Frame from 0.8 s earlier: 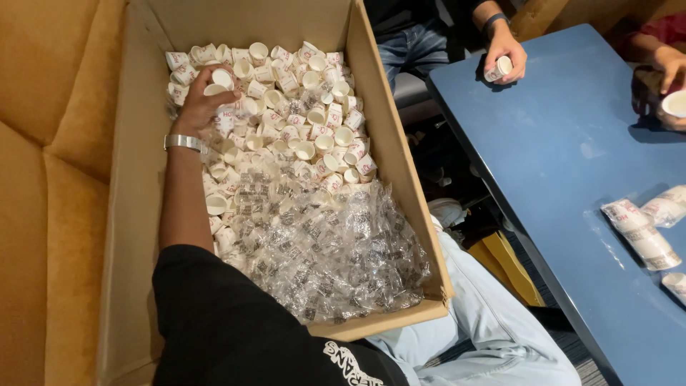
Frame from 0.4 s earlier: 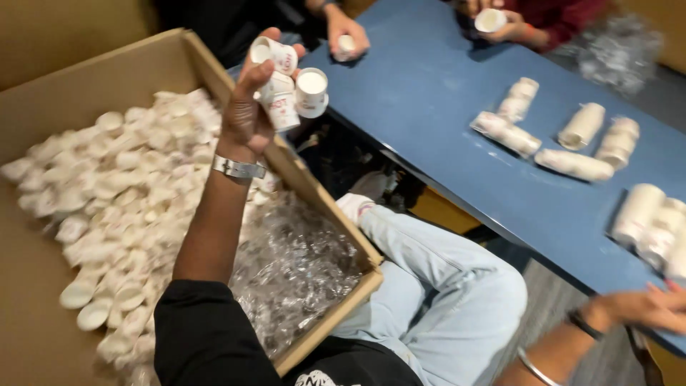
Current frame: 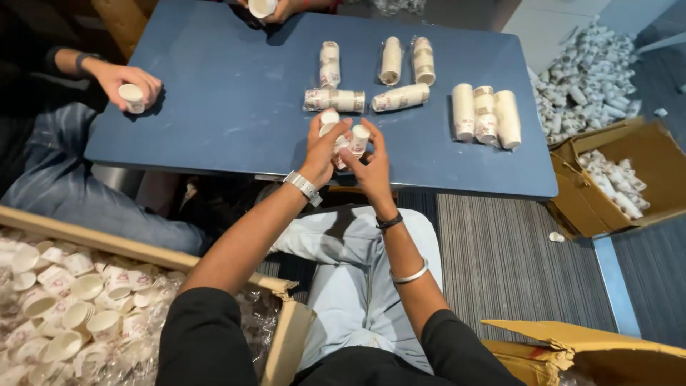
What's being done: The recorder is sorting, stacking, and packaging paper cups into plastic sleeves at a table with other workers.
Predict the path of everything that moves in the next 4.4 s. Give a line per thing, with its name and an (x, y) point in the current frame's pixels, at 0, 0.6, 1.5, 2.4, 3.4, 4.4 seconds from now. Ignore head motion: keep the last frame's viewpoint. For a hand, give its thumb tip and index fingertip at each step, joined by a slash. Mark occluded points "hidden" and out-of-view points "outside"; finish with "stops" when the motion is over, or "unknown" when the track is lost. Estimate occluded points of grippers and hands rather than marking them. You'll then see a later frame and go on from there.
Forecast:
white printed paper cup: (358, 138) (356, 131) (374, 139) (405, 130) (398, 143) (398, 143)
white printed paper cup: hidden hidden hidden (362, 142) (363, 140) (418, 127)
white printed paper cup: hidden hidden hidden hidden (341, 143) (358, 138)
white printed paper cup: (329, 121) (329, 130) (356, 136) (344, 128) (327, 124) (339, 116)
left hand: (344, 119)/(333, 108) (344, 125)/(330, 120) (370, 150)/(360, 127) (358, 136)/(349, 120) (336, 116)/(329, 109) (372, 147)/(365, 118)
right hand: (350, 146)/(366, 119) (352, 141)/(360, 124) (378, 152)/(381, 135) (400, 145)/(401, 137) (359, 155)/(359, 147) (422, 139)/(424, 133)

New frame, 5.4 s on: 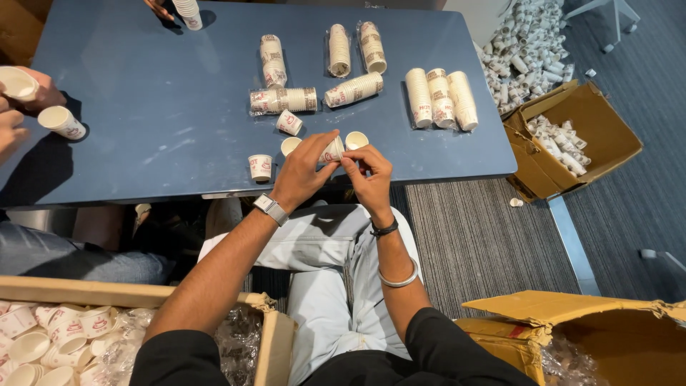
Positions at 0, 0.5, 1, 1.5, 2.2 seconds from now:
white printed paper cup: (332, 149) (376, 129) (355, 139) stops
white printed paper cup: (288, 122) (281, 117) (283, 117) (318, 138) (359, 133)
left hand: (338, 164)/(336, 130) (297, 126)/(277, 97) (299, 124)/(280, 98) (327, 151)/(318, 121) (301, 119)/(295, 118)
right hand: (342, 158)/(344, 152) (387, 140)/(389, 139) (360, 147)/(360, 133) (343, 156)/(351, 139) (368, 149)/(363, 136)

